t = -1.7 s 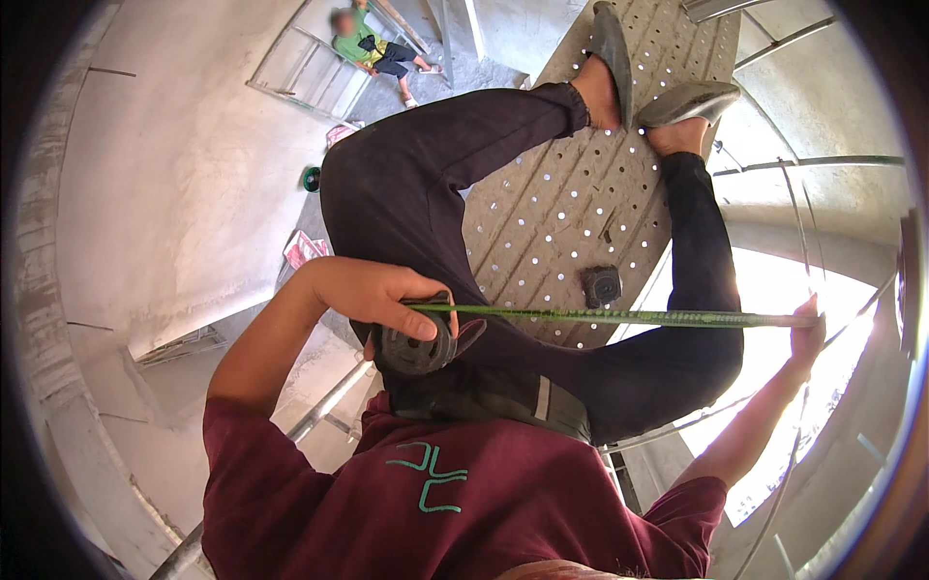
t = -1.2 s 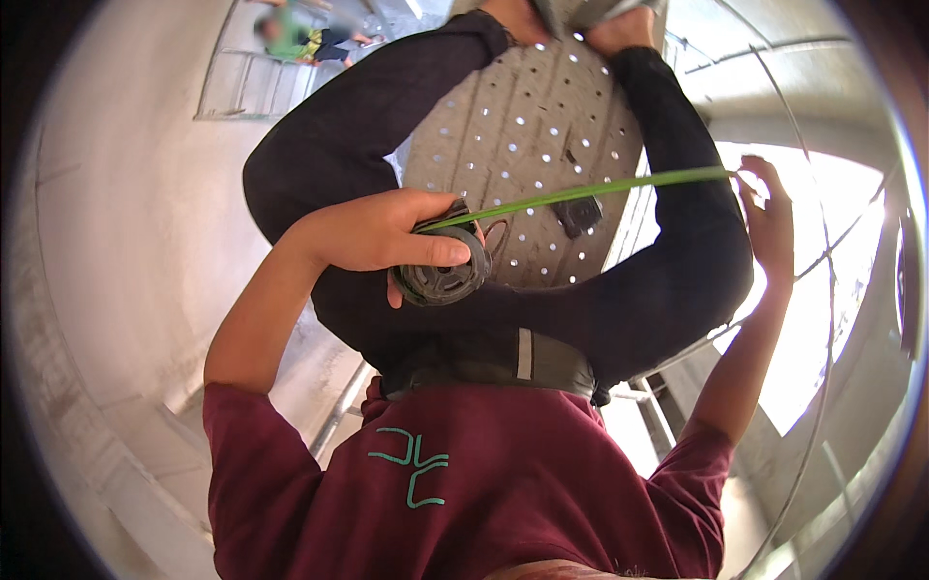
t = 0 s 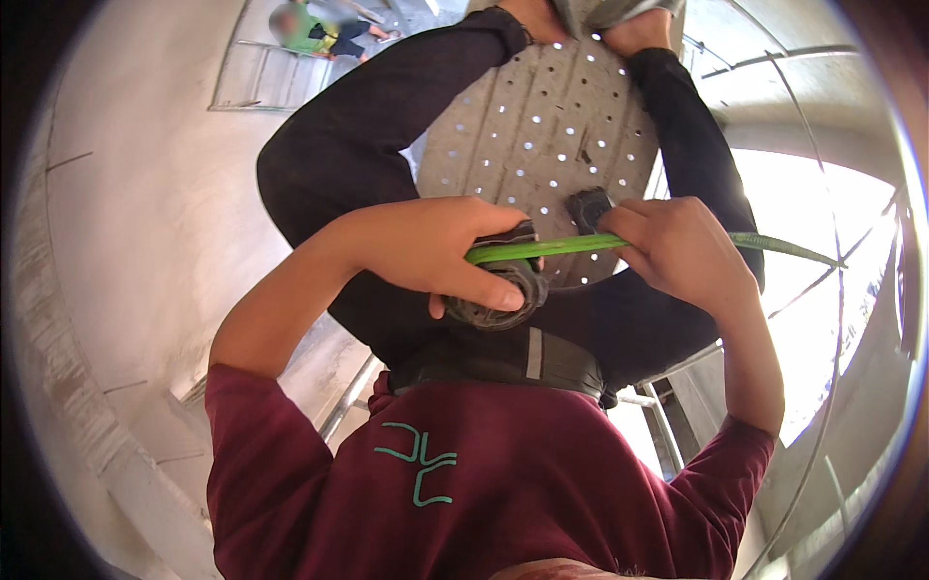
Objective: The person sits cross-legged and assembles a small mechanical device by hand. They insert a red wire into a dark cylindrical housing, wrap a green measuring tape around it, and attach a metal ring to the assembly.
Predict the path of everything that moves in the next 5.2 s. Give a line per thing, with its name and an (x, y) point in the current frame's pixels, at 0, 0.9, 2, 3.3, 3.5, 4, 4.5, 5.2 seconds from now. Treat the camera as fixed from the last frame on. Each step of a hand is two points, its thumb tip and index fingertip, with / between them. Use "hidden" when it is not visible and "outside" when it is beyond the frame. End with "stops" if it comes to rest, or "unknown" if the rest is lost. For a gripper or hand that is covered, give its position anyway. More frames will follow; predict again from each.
open black tape measure with green blade: (496, 283) (509, 282) (534, 274) (561, 280) (569, 292) (557, 282) (556, 276) (545, 271)
left hand: (516, 311)/(528, 270) (529, 306)/(545, 266) (547, 242)/(558, 248) (579, 289)/(595, 270) (580, 301)/(596, 276) (578, 261)/(592, 265) (578, 257)/(590, 264) (566, 251)/(567, 251)
right hand: (620, 249)/(624, 232) (630, 245)/(630, 229) (602, 247)/(608, 236) (697, 269)/(704, 261) (652, 268)/(661, 255) (641, 262)/(640, 242) (640, 254)/(645, 237) (657, 248)/(664, 237)

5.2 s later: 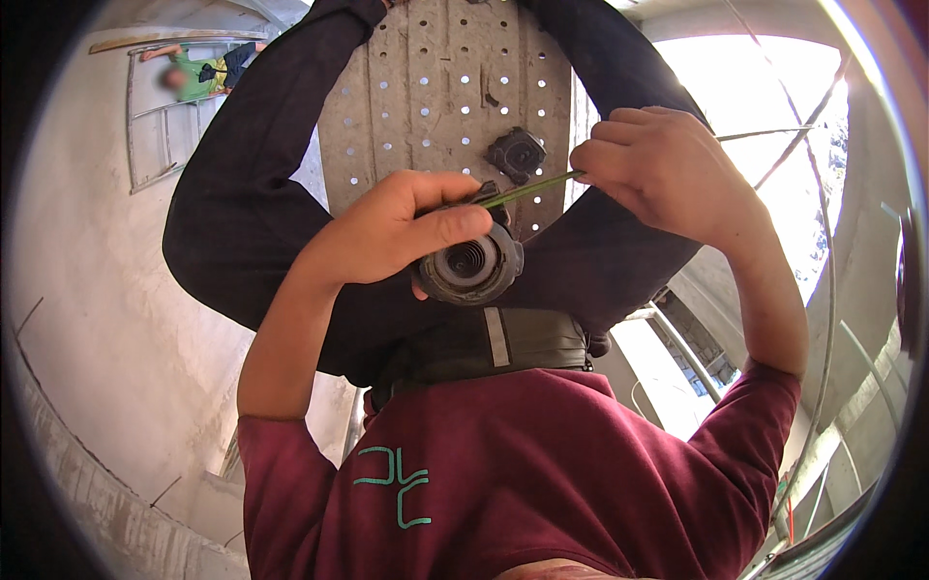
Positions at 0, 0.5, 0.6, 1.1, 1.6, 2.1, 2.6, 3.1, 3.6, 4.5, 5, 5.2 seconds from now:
open black tape measure with green blade: (469, 255) (480, 260) (483, 260) (483, 254) (482, 255) (476, 244) (488, 247) (466, 230) (460, 248) (457, 240) (459, 234) (461, 226)
left hand: (482, 228)/(490, 220) (484, 317)/(516, 219) (481, 324)/(514, 213) (494, 297)/(511, 212) (489, 290)/(509, 209) (484, 272)/(496, 208) (501, 267)/(508, 202) (483, 253)/(496, 180) (464, 274)/(484, 189) (464, 261)/(481, 180) (470, 255)/(485, 181) (471, 245)/(485, 176)
right hand: (594, 183)/(599, 168) (578, 187)/(585, 171) (572, 181)/(570, 161) (573, 180)/(566, 157) (592, 166)/(575, 142) (623, 141)/(603, 121) (579, 186)/(547, 156) (572, 214)/(554, 168) (529, 265)/(502, 224) (517, 270)/(505, 216) (512, 261)/(508, 200) (514, 253)/(502, 196)

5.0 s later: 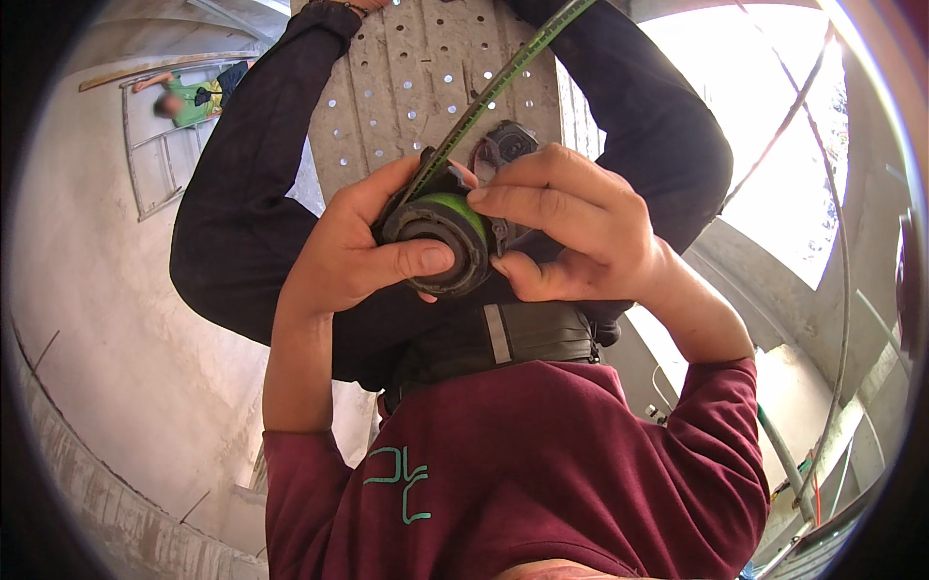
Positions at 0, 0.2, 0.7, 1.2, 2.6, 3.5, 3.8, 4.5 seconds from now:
open black tape measure with green blade: (440, 236) (441, 229) (439, 234) (435, 225) (419, 251) (395, 286) (403, 283) (326, 294)
left hand: (452, 256)/(464, 180) (452, 246)/(464, 175) (450, 255)/(465, 178) (451, 248)/(459, 172) (387, 293)/(418, 178) (337, 196)/(403, 201) (350, 201)/(405, 196) (338, 244)/(388, 191)
right hand: (494, 258)/(484, 198) (499, 250)/(475, 195) (492, 262)/(481, 205) (499, 232)/(487, 191) (443, 303)/(439, 215) (415, 332)/(409, 241) (428, 336)/(427, 268) (409, 363)/(414, 229)

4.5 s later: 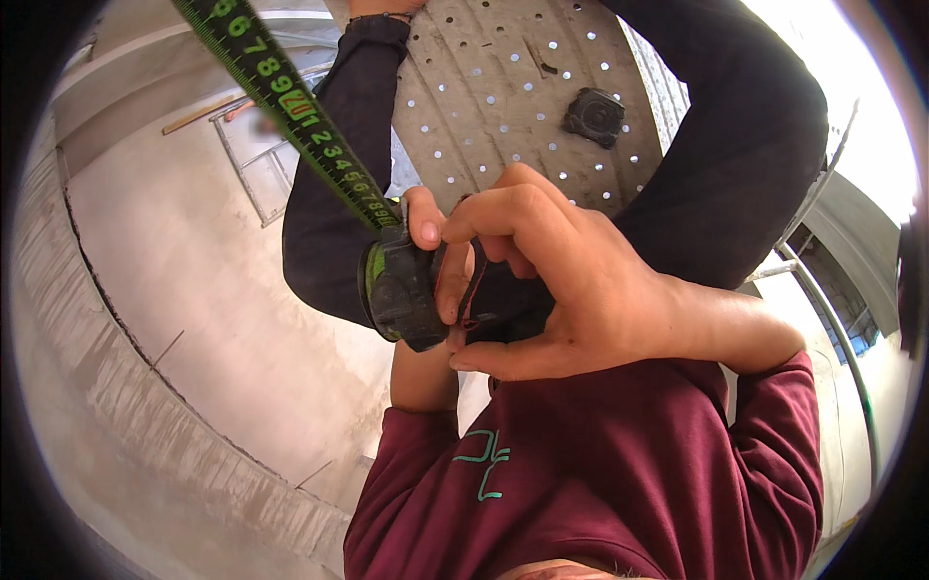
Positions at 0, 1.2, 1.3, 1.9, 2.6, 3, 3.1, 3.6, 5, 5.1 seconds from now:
open black tape measure with green blade: (402, 287) (519, 172) (521, 174) (543, 195) (550, 212) (544, 214) (542, 212) (533, 197) (432, 158) (441, 158)
round gray slotted cover disc: (414, 1) (414, 1) (414, 1) (414, 1) hidden hidden hidden hidden (435, 161) (435, 177)
left hand: (407, 242)/(452, 186) (477, 163)/(499, 120) (477, 163)/(500, 121) (490, 176)/(531, 135) (568, 243)/(551, 148) (549, 219)/(545, 144) (544, 210)/(545, 144) (510, 187)/(528, 142) (390, 166)/(414, 125) (383, 169)/(418, 124)
right hand: (473, 348)/(447, 228) (536, 237)/(506, 121) (536, 238)/(505, 121) (552, 136)/(546, 22) (516, 63)/(524, 34) (512, 106)/(512, 80) (507, 122)/(501, 103) (520, 63)/(497, 58) (464, 174)/(419, 116) (461, 199)/(419, 141)

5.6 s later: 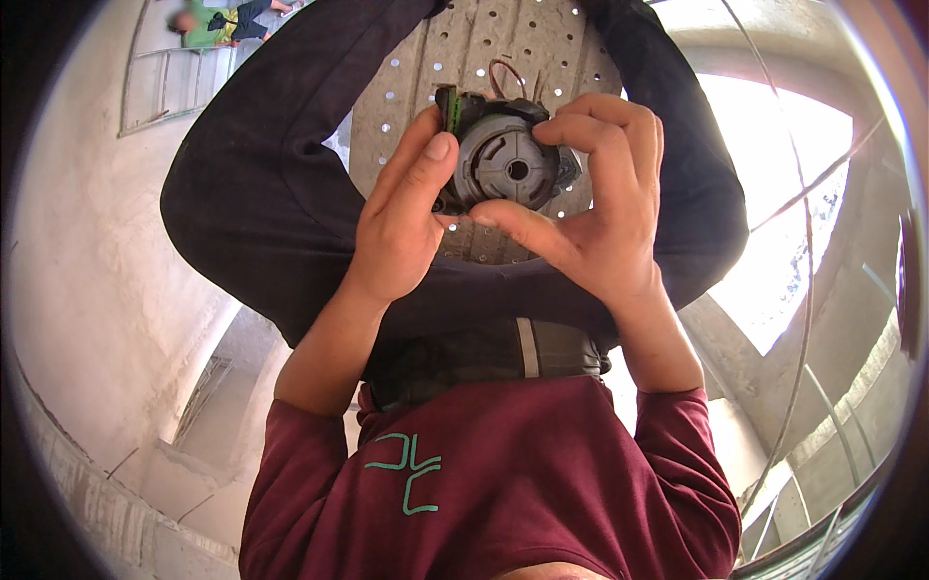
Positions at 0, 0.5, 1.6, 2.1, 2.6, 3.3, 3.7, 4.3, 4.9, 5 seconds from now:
open black tape measure with green blade: (496, 154) (501, 159) (517, 172) (520, 174) (514, 167) stops
round gray slotted cover disc: (515, 170) (516, 172) (532, 195) (537, 192) (548, 184) (537, 184) (533, 187) (575, 157) (612, 157) (602, 162)
left hand: (427, 127)/(480, 103) (430, 133)/(484, 102) (515, 193)/(505, 110) (488, 178)/(505, 112) (470, 159)/(509, 112) (458, 153)/(498, 99) (471, 173)/(501, 105) (464, 192)/(501, 106) (470, 185)/(498, 103) (469, 186)/(500, 107)
right hand: (497, 201)/(536, 126) (498, 211)/(520, 134) (558, 161)/(533, 111) (560, 177)/(552, 104) (565, 191)/(570, 152) (563, 189)/(567, 191) (561, 189)/(570, 188) (594, 172)/(598, 169) (597, 199)/(622, 117) (583, 205)/(617, 121)

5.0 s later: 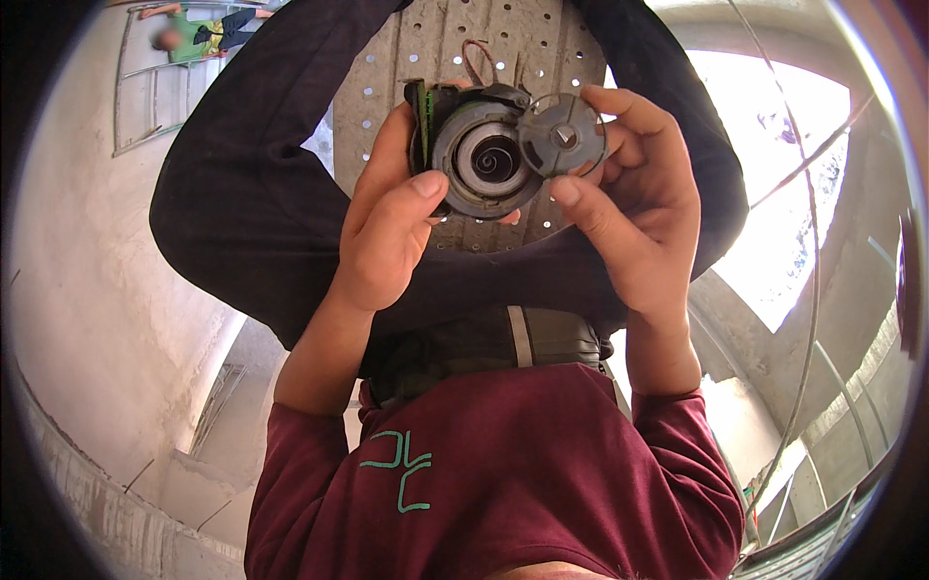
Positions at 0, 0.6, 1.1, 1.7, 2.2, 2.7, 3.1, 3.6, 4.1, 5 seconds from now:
open black tape measure with green blade: (480, 151) (482, 152) (482, 152) (492, 158) (491, 155) (490, 162) (492, 164) (492, 165) (485, 176) (500, 175)
round gray slotted cover disc: (563, 135) (509, 175) (507, 176) (507, 176) (498, 176) (508, 181) (510, 184) (502, 186) (490, 196) (505, 188)
left hand: (429, 176)/(462, 91) (440, 184)/(459, 89) (438, 180)/(465, 95) (452, 178)/(471, 98) (498, 183)/(477, 102) (472, 202)/(471, 99) (461, 197)/(475, 99) (465, 178)/(469, 98) (449, 184)/(467, 106) (490, 203)/(487, 105)
right hand: (555, 185)/(585, 91) (509, 225)/(527, 132) (507, 223)/(525, 134) (511, 223)/(518, 138) (506, 221)/(515, 145) (519, 223)/(531, 144) (515, 226)/(528, 142) (521, 230)/(531, 147) (532, 207)/(534, 147) (530, 206)/(540, 178)

